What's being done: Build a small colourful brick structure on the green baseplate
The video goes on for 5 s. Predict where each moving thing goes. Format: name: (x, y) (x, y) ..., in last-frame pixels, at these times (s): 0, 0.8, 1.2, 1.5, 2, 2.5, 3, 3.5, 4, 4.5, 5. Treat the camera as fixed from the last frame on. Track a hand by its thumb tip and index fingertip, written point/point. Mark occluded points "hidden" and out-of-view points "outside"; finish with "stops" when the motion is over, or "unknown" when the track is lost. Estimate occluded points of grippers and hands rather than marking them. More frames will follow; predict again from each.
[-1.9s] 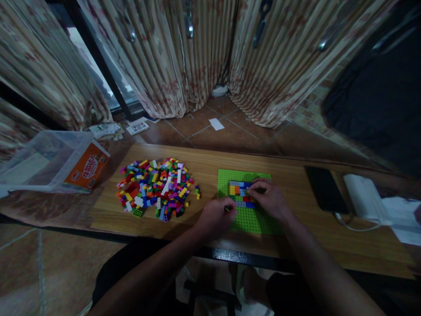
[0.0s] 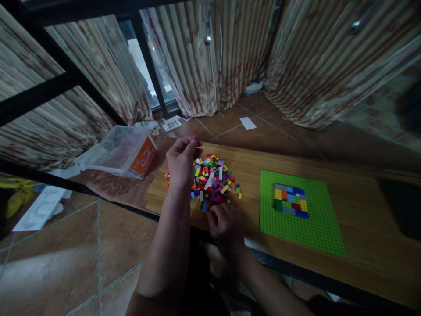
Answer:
small red brick: hidden hidden hidden (238, 200) (238, 201) (261, 198) (284, 194) stops
left hand: (198, 142)/(197, 141) (204, 143)/(203, 143) (203, 144)/(203, 143) (203, 144)/(203, 144) (207, 145)/(206, 145) (209, 145)/(208, 144) (219, 149)/(217, 148) (227, 153)/(223, 152) (228, 156)/(226, 153) stops
right hand: (209, 212)/(211, 215) (248, 205)/(242, 204) (246, 199)/(241, 193) (247, 199)/(241, 196) (241, 203)/(237, 204) (273, 207)/(267, 203) (289, 198)/(282, 197) stops

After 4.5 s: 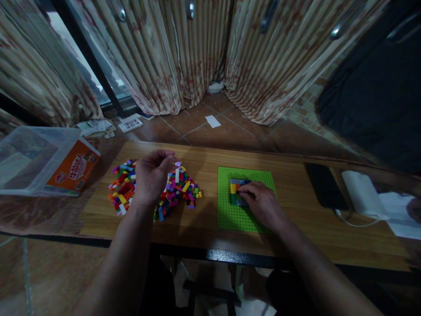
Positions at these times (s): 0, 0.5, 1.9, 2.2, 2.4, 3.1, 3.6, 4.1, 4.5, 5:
left hand: (177, 158)/(175, 156) (177, 158)/(175, 156) (180, 160)/(178, 158) (181, 160)/(179, 158) (183, 160)/(180, 158) (236, 207)/(238, 191) (238, 206)/(237, 193) (238, 207)/(238, 192) (239, 206)/(242, 197) (241, 205)/(244, 197)

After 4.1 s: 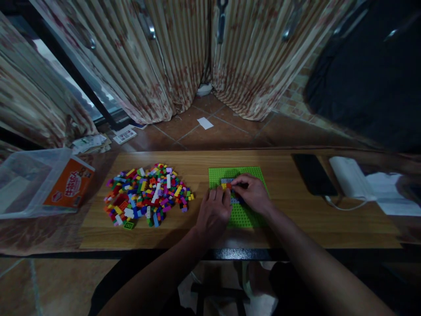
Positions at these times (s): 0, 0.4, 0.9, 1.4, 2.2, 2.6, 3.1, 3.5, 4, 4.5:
left hand: (230, 205)/(228, 190) (230, 203)/(232, 195) (231, 202)/(234, 194) (230, 202)/(234, 193) (235, 203)/(234, 183) (235, 205)/(232, 181) (218, 185)/(211, 166) (227, 200)/(223, 181) (232, 221)/(224, 195) (231, 231)/(222, 202)
right hand: (233, 185)/(231, 186) (232, 185)/(230, 186) (231, 185)/(231, 186) (231, 185)/(229, 185) (239, 183)/(229, 182) (241, 179)/(235, 178) (245, 176)/(243, 172) (244, 180)/(242, 174) (231, 191)/(235, 178) (222, 194)/(228, 180)

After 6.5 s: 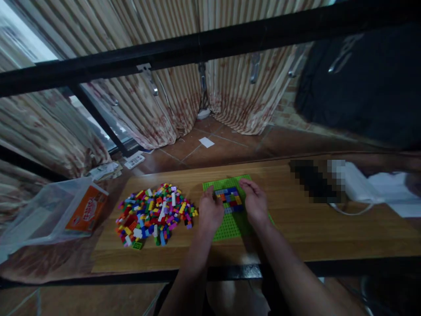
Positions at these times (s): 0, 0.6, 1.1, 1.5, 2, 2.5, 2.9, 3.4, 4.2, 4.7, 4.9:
left hand: (219, 199)/(218, 187) (220, 206)/(219, 188) (221, 204)/(220, 187) (222, 203)/(219, 188) (222, 203)/(220, 187) (222, 203)/(221, 188) (222, 206)/(220, 190) (222, 204)/(220, 189) (218, 202)/(218, 191) (225, 204)/(221, 192) (225, 205)/(221, 192)
right hand: (244, 183)/(240, 182) (240, 191)/(239, 185) (241, 198)/(240, 193) (240, 199)/(240, 192) (240, 200)/(240, 192) (241, 200)/(240, 189) (235, 195)/(240, 191) (234, 196)/(239, 191) (238, 193)/(238, 191) (235, 193)/(237, 190) (232, 196)/(233, 192)

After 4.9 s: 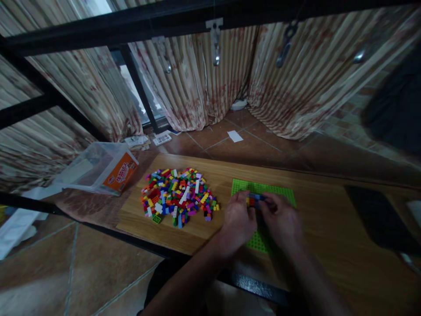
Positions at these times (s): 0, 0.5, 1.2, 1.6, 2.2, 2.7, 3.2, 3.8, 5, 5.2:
left hand: (251, 208)/(248, 192) (234, 194)/(232, 182) (194, 189)/(190, 179) (194, 192)/(199, 183) (198, 195)/(203, 186) (194, 189)/(197, 180) (160, 194)/(160, 185) (173, 184)/(174, 184) (251, 202)/(249, 193) (253, 199)/(251, 195)
right hand: (262, 201)/(261, 196) (254, 206)/(252, 202) (253, 207)/(252, 202) stops

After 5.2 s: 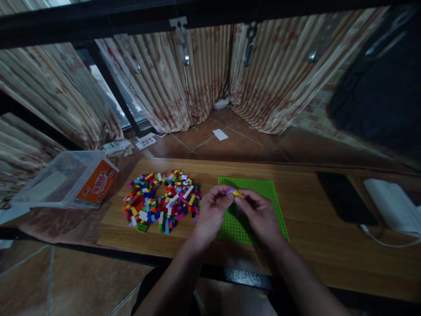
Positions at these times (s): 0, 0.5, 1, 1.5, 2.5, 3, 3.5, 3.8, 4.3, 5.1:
dark green brick: (234, 204) (236, 200) (237, 195) (238, 197) (241, 198) (240, 198) (239, 199) (235, 197) (236, 198) (221, 192)
small yellow brick: (237, 194) (236, 194) (241, 189) (243, 190) (246, 190) (244, 190) (243, 191) (241, 191) (239, 194) (259, 186)
left hand: (235, 195)/(234, 192) (237, 194)/(234, 193) (226, 190)/(229, 190) (228, 193)/(230, 190) (226, 195)/(230, 202) (202, 195)/(205, 200) (198, 199)/(203, 201) (215, 196)/(213, 192) (238, 206)/(237, 208) (222, 195)/(226, 196)
right hand: (235, 199)/(233, 195) (236, 195)/(233, 199) (240, 195)/(239, 195) (242, 196)/(239, 194) (244, 197)/(244, 195) (243, 197)/(243, 196) (241, 197)/(242, 195) (238, 198)/(239, 194) (239, 198)/(238, 192) (256, 188)/(257, 182)

